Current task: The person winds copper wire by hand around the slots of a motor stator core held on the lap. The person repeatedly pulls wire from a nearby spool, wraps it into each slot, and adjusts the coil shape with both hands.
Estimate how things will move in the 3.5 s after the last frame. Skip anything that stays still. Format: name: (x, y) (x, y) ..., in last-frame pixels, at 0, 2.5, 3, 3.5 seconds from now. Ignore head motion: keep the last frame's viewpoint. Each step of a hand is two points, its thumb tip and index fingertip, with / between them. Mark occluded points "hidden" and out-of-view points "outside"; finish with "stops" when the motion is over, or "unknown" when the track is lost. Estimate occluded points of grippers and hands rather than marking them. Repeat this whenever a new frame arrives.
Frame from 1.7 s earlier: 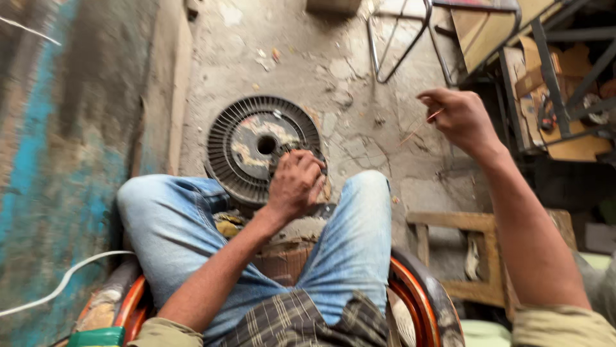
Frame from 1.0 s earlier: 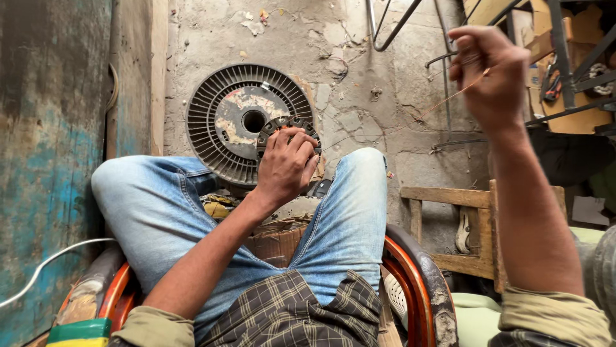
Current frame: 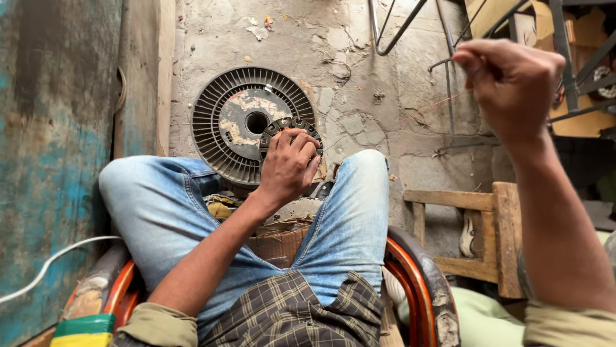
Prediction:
small copper wire spool: hidden (318, 151) (318, 163) (320, 165)
right hand: (496, 38)/(486, 42) (306, 162)/(310, 163) (307, 182)/(306, 183) (312, 177)/(312, 178)

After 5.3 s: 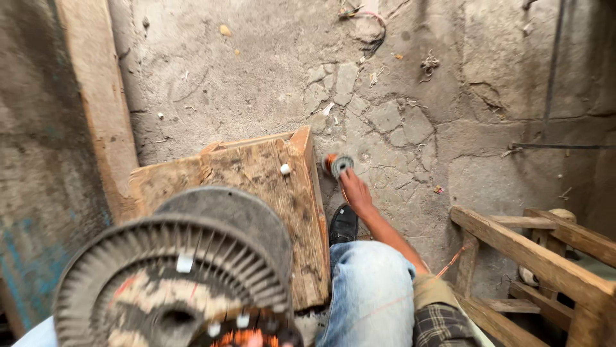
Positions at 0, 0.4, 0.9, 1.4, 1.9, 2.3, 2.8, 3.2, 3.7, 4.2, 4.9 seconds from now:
motor stator core with copper coils: (245, 334) (244, 313) (259, 288) (268, 244) (275, 247) (270, 266) (270, 259) (267, 256) (267, 251) (263, 260) (265, 261)
small copper wire spool: (341, 167) (333, 177) (335, 181) stops
thin copper wire strand: (450, 261) (413, 228) hidden hidden hidden (325, 260) (316, 268) (314, 258) (322, 251) (319, 247) (330, 235)
left hand: (289, 339)/(282, 343) (292, 331)/(283, 331) (303, 309)/(295, 307) (307, 261)/(305, 255) (315, 269)/(309, 255) (257, 252)/(257, 246) (304, 292)/(303, 272) (299, 289)/(310, 271) (316, 291)/(313, 276) (305, 289)/(294, 278) (302, 287)/(286, 279)
right hand: (337, 175)/(338, 170) (332, 169)/(333, 166) (412, 202)/(418, 188) (336, 274)/(331, 253) (343, 251)/(348, 244) (333, 264)/(334, 255) (321, 282)/(322, 274) (321, 272)/(319, 263) (329, 261)/(326, 255) (331, 261)/(326, 252) (342, 247)/(339, 236)

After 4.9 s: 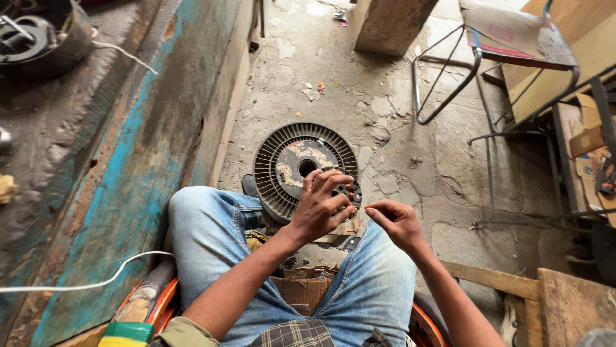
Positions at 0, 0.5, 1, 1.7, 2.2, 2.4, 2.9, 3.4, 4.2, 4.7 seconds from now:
thin copper wire strand: (363, 206) (356, 210) (353, 214) (344, 220) (348, 218) (350, 209) (355, 206) (351, 217) (352, 216) (357, 201)
left hand: (352, 211)/(342, 208) (349, 209)/(344, 204) (348, 210)/(342, 207) (347, 206)/(342, 202) (350, 207)/(344, 203) (349, 206)/(346, 201) (352, 215)/(357, 207) (349, 220)/(352, 209) (342, 230)/(350, 211) (351, 212)/(343, 208)
right hand: (370, 213)/(367, 210) (363, 215)/(366, 217) (358, 216)/(355, 214) (338, 225)/(335, 225) (353, 224)/(349, 224) (354, 212)/(351, 213) (356, 209)/(357, 206) (351, 219)/(348, 219) (356, 221)/(351, 220) (363, 206)/(358, 203)

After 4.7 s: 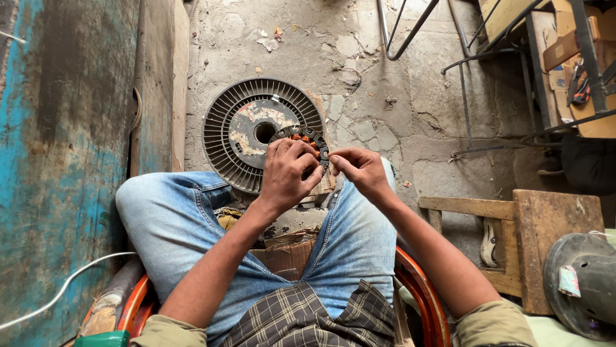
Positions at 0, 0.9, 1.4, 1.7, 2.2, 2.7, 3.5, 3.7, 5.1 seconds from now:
thin copper wire strand: (328, 156) (328, 167) (322, 173) (315, 179) (317, 177) (321, 163) (327, 167) (323, 171) (331, 159)
right hand: (335, 160)/(330, 158) (332, 167)/(329, 168) (318, 174)/(317, 181) (313, 188)/(313, 196) (324, 181)/(320, 179) (329, 163)/(323, 164) (328, 168)/(327, 172) (319, 172)/(322, 183) (336, 160)/(335, 159)

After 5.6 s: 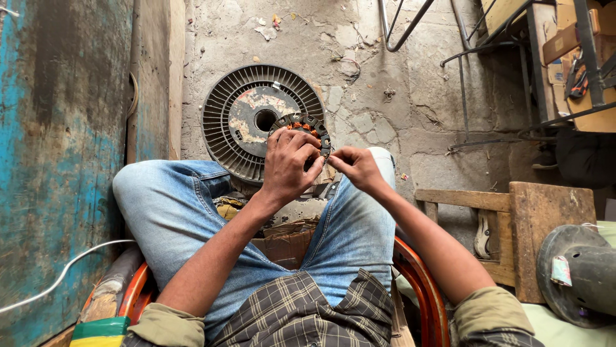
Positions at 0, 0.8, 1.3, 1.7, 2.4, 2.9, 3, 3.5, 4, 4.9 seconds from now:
thin copper wire strand: (327, 158) (316, 172) (320, 159) (321, 148) (337, 144) (342, 154) (340, 158) (329, 165) (321, 173) (327, 143)
left hand: (321, 160)/(314, 160) (316, 182)/(308, 115) (315, 186)/(309, 119) (315, 183)/(312, 120) (325, 178)/(329, 148) (333, 172)/(331, 150) (333, 172)/(328, 150) (327, 176)/(326, 152) (317, 178)/(322, 157) (316, 180)/(323, 156)
right hand: (329, 160)/(329, 160) (316, 178)/(316, 188) (326, 161)/(320, 159) (324, 150)/(322, 147) (342, 147)/(342, 143) (345, 157)/(346, 154) (343, 159)/(343, 157) (331, 171)/(326, 176) (326, 177)/(324, 176) (332, 145)/(329, 144)

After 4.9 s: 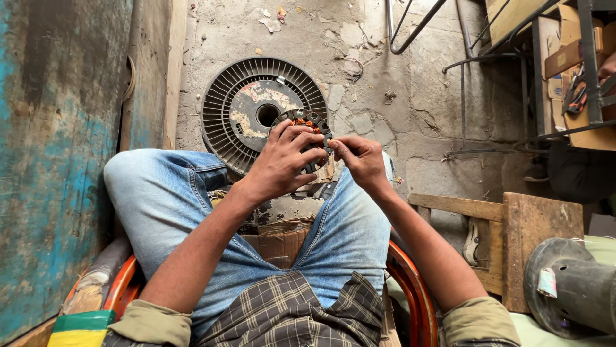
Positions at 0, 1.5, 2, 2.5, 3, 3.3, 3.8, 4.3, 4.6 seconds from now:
thin copper wire strand: (328, 142) (322, 158) (322, 148) (324, 148) (326, 148) (327, 148) (321, 156) (311, 166) (315, 168)
right hand: (333, 144)/(330, 143) (325, 162)/(323, 161) (325, 150)/(325, 146) (358, 137)/(355, 133) (333, 153)/(334, 137) (328, 151)/(329, 147) (323, 161)/(326, 165) (307, 173)/(308, 180) (318, 174)/(315, 172)

